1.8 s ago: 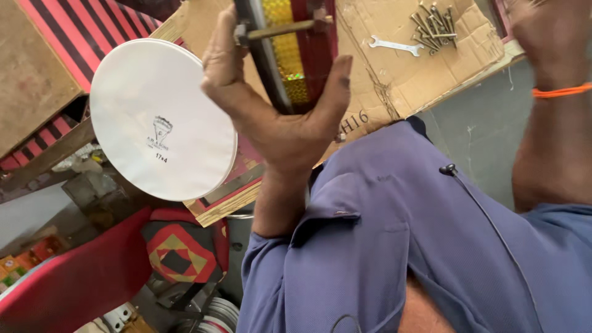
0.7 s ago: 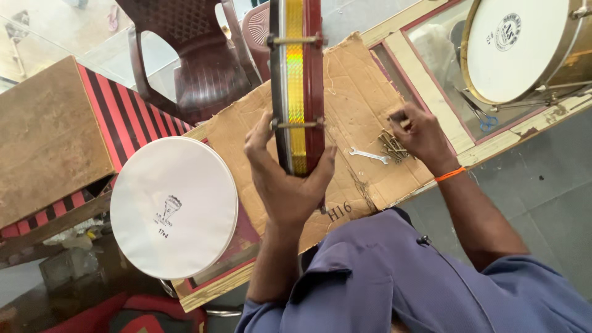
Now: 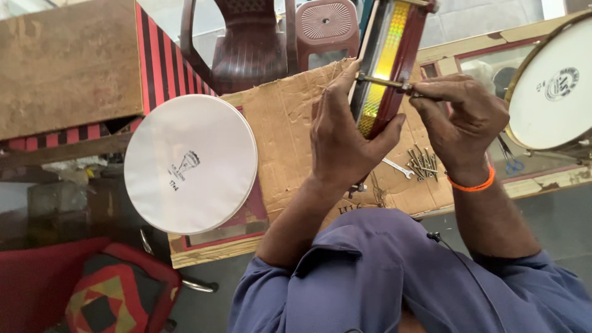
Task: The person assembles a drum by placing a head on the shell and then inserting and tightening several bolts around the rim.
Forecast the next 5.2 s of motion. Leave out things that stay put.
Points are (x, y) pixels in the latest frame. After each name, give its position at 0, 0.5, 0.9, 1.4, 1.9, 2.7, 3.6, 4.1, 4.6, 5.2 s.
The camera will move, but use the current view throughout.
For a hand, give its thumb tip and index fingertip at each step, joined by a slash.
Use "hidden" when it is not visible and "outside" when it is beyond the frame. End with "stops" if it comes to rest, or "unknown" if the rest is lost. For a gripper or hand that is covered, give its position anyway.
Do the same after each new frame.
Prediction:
red drum with gold band: (387, 65) (388, 64) (392, 62) (393, 64) (394, 61) (403, 58) (401, 51) (408, 56) stops
small metal nut: (413, 90) (412, 86) (415, 87) (415, 90) (414, 90) (420, 95) (427, 94) (429, 105) (429, 102) (420, 129)
left hand: (398, 118)/(351, 65) (399, 120)/(352, 63) (401, 120)/(356, 64) (401, 120)/(357, 66) (401, 121)/(357, 68) (406, 126)/(366, 72) (406, 129)/(366, 74) (410, 144)/(372, 78) (414, 137)/(374, 73) (380, 138)/(374, 93)
right hand: (414, 93)/(426, 84) (411, 86)/(425, 82) (410, 88)/(426, 82) (413, 90)/(423, 81) (407, 101)/(425, 89) (413, 97)/(431, 94) (411, 107)/(429, 92) (415, 117)/(436, 101) (424, 110)/(438, 113) (382, 153)/(387, 109)

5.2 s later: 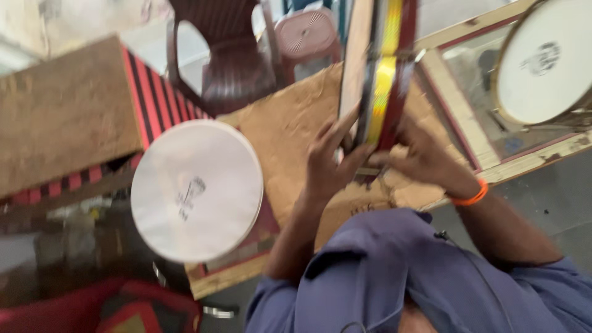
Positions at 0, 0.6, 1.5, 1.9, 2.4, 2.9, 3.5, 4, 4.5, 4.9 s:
red drum with gold band: (381, 74) (379, 119) (346, 135) (346, 141) (347, 140) (363, 138) (363, 138) (367, 106) (366, 113) (365, 112)
small metal nut: (401, 134) (398, 160) (379, 106) (388, 106) (400, 108) (394, 110) (394, 110) (391, 116) (395, 119) (397, 119)
long brass bolt: hidden hidden hidden hidden hidden (409, 166) (372, 159) (325, 54) (331, 48) (334, 50)
left hand: (368, 148)/(354, 109) (366, 122)/(357, 89) (332, 132)/(316, 109) (333, 138)/(316, 117) (315, 148)/(312, 133) (315, 155)/(312, 143) (355, 161)/(345, 146) (300, 60)/(298, 47) (304, 55)/(303, 46) (311, 57)/(309, 48)
right hand: (372, 162)/(369, 121) (387, 137)/(383, 85) (434, 160)/(436, 162) (435, 180)/(436, 179) (410, 187)/(412, 182) (418, 168)/(418, 166) (395, 158)/(404, 139) (372, 165)/(373, 123) (371, 167)/(371, 137) (371, 168)/(369, 133)

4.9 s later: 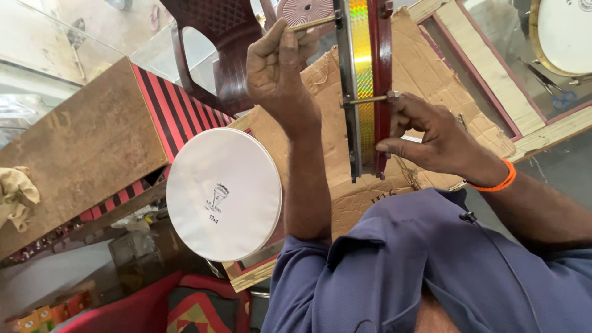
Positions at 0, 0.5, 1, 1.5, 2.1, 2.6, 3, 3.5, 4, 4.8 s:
red drum with gold band: (366, 83) (362, 80) (362, 81) (362, 83) (366, 79) (360, 75) (343, 97) (351, 101) (354, 104) (351, 86)
small metal nut: (395, 95) (395, 97) (394, 102) (396, 105) (400, 101) (395, 100) (370, 86) (380, 106) stops
long brass bolt: (313, 23) (352, 17) (358, 22) (358, 25) (367, 18) (357, 20) hidden hidden hidden (344, 26)
left hand: (287, 38)/(284, 28) (318, 31)/(316, 22) (323, 32)/(321, 23) (320, 44)/(323, 27) (335, 43)/(318, 2) (355, 63)/(322, 23) (327, 69)/(296, 39) (340, 80)/(302, 50) (340, 84)/(303, 52) (342, 76)/(309, 39)
right hand: (381, 148)/(373, 109) (382, 151)/(377, 96) (382, 153)/(374, 98) (382, 157)/(375, 118) (383, 154)/(376, 118) (379, 152)/(371, 109) (441, 131)/(436, 108) (465, 138)/(466, 132) (457, 132)/(452, 131) (454, 128)/(447, 126)

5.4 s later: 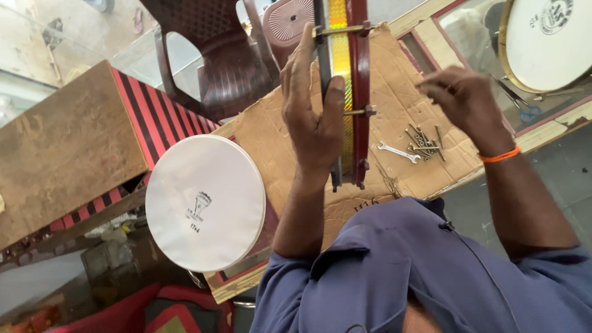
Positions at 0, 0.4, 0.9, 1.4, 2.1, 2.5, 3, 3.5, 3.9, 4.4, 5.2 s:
red drum with gold band: (346, 83) (347, 85) (348, 86) (347, 86) (348, 79) (348, 76) (348, 79) (346, 71) (343, 73) (343, 70) (342, 95)
small metal nut: (373, 110) (372, 107) (373, 107) (374, 107) (374, 109) (375, 111) (375, 113) (377, 117) (373, 113) (371, 113) (370, 90)
small metal nut: (419, 87) (391, 13) (379, 22) (382, 19) (383, 20) (384, 22) (381, 25) (381, 28) (375, 31) (371, 28) hidden
left hand: (338, 77)/(308, 40) (337, 75)/(309, 32) (336, 76)/(307, 33) (338, 78)/(310, 36) (338, 79)/(310, 38) (339, 81)/(312, 33) (340, 83)/(312, 35) (340, 84)/(311, 36) (337, 83)/(307, 35) (335, 82)/(307, 32) (339, 158)/(322, 150)
right hand: (426, 88)/(421, 83) (399, 15)/(400, 9) (381, 24)/(382, 13) (387, 18)/(390, 15) (382, 24)/(383, 19) (392, 22)/(390, 19) (418, 38)/(398, 24) (378, 30)/(391, 26) (375, 35)/(388, 29) (369, 35)/(388, 25) (367, 159)/(366, 120)

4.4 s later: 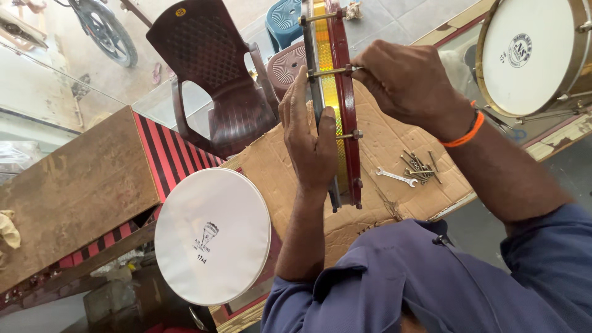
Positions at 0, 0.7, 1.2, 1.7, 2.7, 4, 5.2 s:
red drum with gold band: (333, 100) (335, 122) (341, 128) (339, 148) (333, 112) (338, 119) (352, 111)
small metal nut: (359, 134) (359, 117) hidden hidden (348, 75) (350, 52) (348, 76)
long brass bolt: (331, 71) hidden hidden hidden hidden hidden (338, 32)
long brass bolt: hidden hidden hidden hidden (357, 202) (306, 129) (339, 139)
left hand: (327, 110)/(302, 72) (335, 179)/(320, 172) (342, 144)/(325, 131) (340, 169)/(322, 153) (357, 212)/(345, 194) (290, 136)/(286, 126) (309, 145)/(305, 136)
right hand: (353, 73)/(368, 65) (361, 179)/(358, 145) (355, 125)/(347, 90) (434, 128)/(435, 127) (373, 205)/(365, 194) (360, 169)/(361, 132) (361, 144)/(361, 137)

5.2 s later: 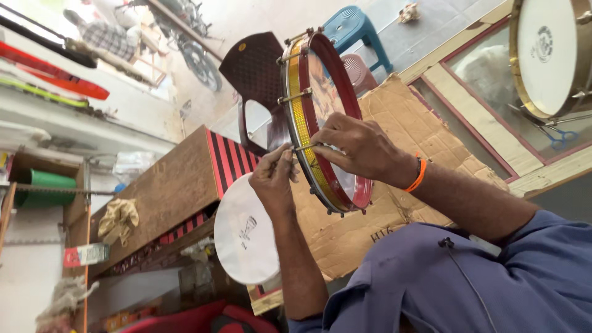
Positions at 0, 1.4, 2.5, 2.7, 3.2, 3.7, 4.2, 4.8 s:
red drum with gold band: (326, 120) (317, 111) (319, 129) (318, 133) (317, 140) (315, 130) (308, 136) (312, 138)
small metal nut: (310, 91) (294, 83) (300, 83) hidden hidden hidden hidden hidden
long brass bolt: (294, 56) (280, 48) hidden hidden hidden hidden hidden hidden
long brass bolt: (307, 146) (294, 139) (299, 141) (298, 143) (300, 144) (309, 132) (303, 131) (302, 128)
small metal nut: hidden hidden hidden hidden hidden (400, 138) (325, 123) (326, 120)
left hand: (288, 152)/(287, 144) (296, 154)/(279, 143) (302, 157)/(281, 145) (301, 157)/(281, 146) (302, 159)/(281, 147) (307, 149)/(286, 134) (302, 148)/(282, 134) (301, 146)/(281, 132)
right hand: (316, 151)/(315, 145) (329, 132)/(326, 117) (456, 175)/(456, 171) (438, 168)/(439, 164) (423, 175)/(422, 175) (400, 138)/(405, 134) (328, 119)/(327, 113) (326, 122)/(330, 114)

